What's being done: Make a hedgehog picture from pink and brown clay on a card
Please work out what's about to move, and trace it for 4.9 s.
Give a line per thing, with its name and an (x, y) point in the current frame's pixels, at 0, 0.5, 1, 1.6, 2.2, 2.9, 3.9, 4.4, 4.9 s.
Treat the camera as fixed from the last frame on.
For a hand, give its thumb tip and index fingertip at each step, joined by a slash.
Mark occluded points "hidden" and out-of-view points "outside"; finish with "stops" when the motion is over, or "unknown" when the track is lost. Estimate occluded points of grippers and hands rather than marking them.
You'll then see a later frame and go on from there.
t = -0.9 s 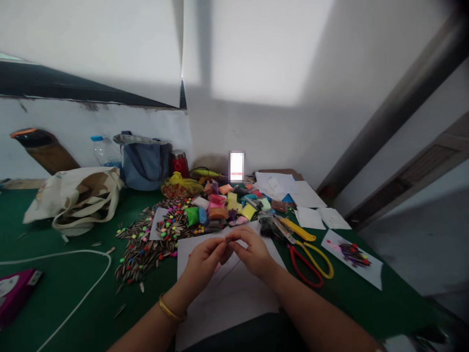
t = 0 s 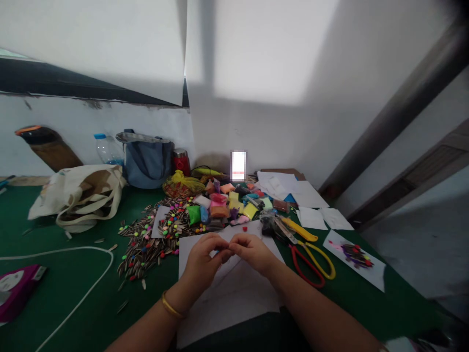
right hand: (229, 245)/(230, 253) (231, 247)/(230, 252) (237, 240)/(231, 253) (232, 243)/(231, 243) (228, 250)/(226, 247) stops

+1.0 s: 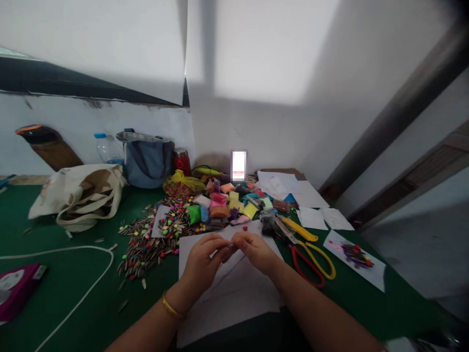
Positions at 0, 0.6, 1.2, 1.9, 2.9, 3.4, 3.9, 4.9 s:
right hand: (237, 240)/(231, 253) (232, 243)/(231, 243) (228, 249)/(226, 247) (228, 249)/(226, 244) (230, 247)/(227, 246) (229, 247)/(227, 245) (230, 247)/(228, 246) (234, 241)/(231, 240)

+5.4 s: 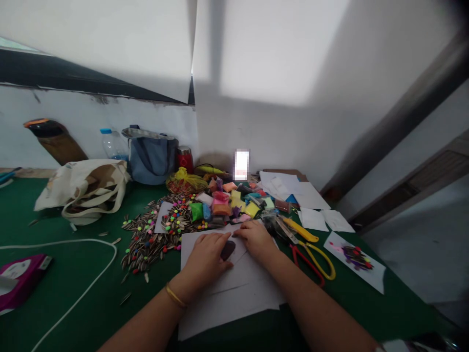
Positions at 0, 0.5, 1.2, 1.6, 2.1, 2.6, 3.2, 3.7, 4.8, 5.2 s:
small piece of black clay: (234, 236) (234, 235) (236, 238) hidden hidden hidden (231, 241) (230, 241) (232, 244) (229, 245)
left hand: (229, 263)/(233, 234) (228, 264)/(230, 232) (228, 263)/(230, 232) (228, 264)/(230, 231) (228, 263)/(231, 232) (228, 259)/(231, 234) (227, 243)/(232, 241) (230, 245)/(231, 242) (234, 244)/(229, 248) (232, 244)/(227, 246)
right hand: (241, 236)/(234, 234) (244, 240)/(234, 229) (242, 239)/(234, 233) (238, 235)/(236, 234) (239, 235)/(237, 234) (240, 234)/(237, 235) (234, 244)/(230, 239) (235, 244)/(233, 244) (236, 245)/(234, 248) (232, 247)/(231, 248)

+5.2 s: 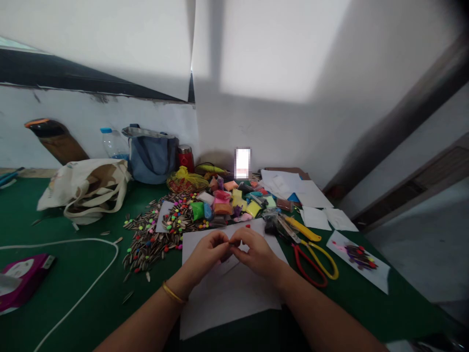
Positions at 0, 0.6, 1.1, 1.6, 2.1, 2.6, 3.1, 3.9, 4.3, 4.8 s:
small piece of black clay: (230, 244) (231, 246) (232, 238) (231, 241) (235, 237) (230, 230) (232, 240) (231, 231) (233, 234) (233, 235)
left hand: (233, 243)/(228, 245) (227, 251)/(229, 252) (228, 243)/(233, 241) (233, 245)/(233, 248) (232, 246)/(228, 252) (220, 231)/(222, 230) (230, 241)/(229, 242) (225, 235)/(225, 231) (228, 239)/(225, 236) (226, 237)/(227, 239)
right hand: (233, 247)/(232, 248) (236, 249)/(233, 250) (240, 241)/(231, 237) (236, 243)/(231, 242) (245, 236)/(242, 236) (241, 235)/(240, 234) (236, 244)/(233, 245) (238, 233)/(236, 228) (239, 234)/(240, 234) (239, 235)/(239, 235)

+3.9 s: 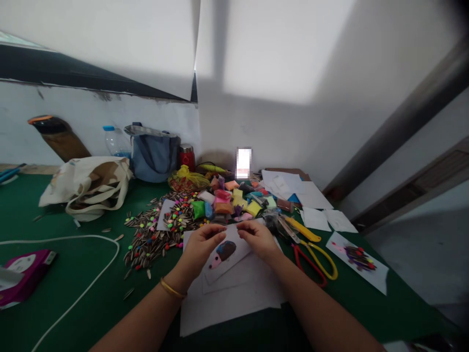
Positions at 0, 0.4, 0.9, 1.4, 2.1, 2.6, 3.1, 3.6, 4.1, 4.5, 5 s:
small piece of black clay: (232, 230) (233, 233) (234, 234) (233, 234) (234, 236) (234, 241) (231, 240) (230, 241) (233, 242) stops
left hand: (225, 233)/(225, 230) (229, 237)/(226, 234) (227, 236)/(228, 237) (226, 235)/(228, 238) (228, 237)/(228, 234) (230, 239)/(220, 244) (227, 239)/(226, 237) (230, 245)/(226, 249) (231, 245)/(230, 247) (230, 243)/(232, 243) (232, 240)/(232, 236)
right hand: (239, 232)/(236, 227) (239, 233)/(241, 233) (239, 234)/(239, 234) (238, 235)/(237, 231) (240, 231)/(241, 233) (238, 234)/(241, 237) (235, 240)/(236, 236) (232, 242)/(228, 244) (233, 239)/(235, 242) (233, 242)/(233, 241) (236, 243)/(238, 241)

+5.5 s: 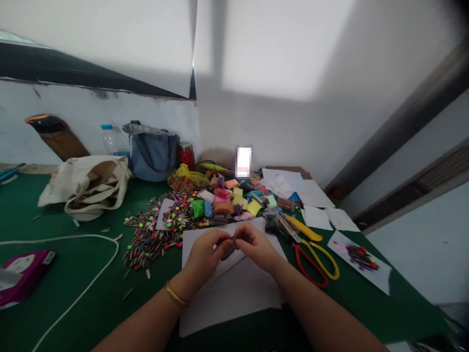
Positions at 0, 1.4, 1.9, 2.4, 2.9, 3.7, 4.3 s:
left hand: (230, 241)/(232, 243) (226, 235)/(226, 235) (219, 230)/(218, 234) (221, 235)/(221, 237) stops
right hand: (234, 242)/(236, 239) (243, 230)/(244, 231) (242, 237)/(241, 234) (237, 234)/(239, 234) (241, 238)/(237, 236) (238, 233)/(240, 235) (249, 251)/(236, 243)

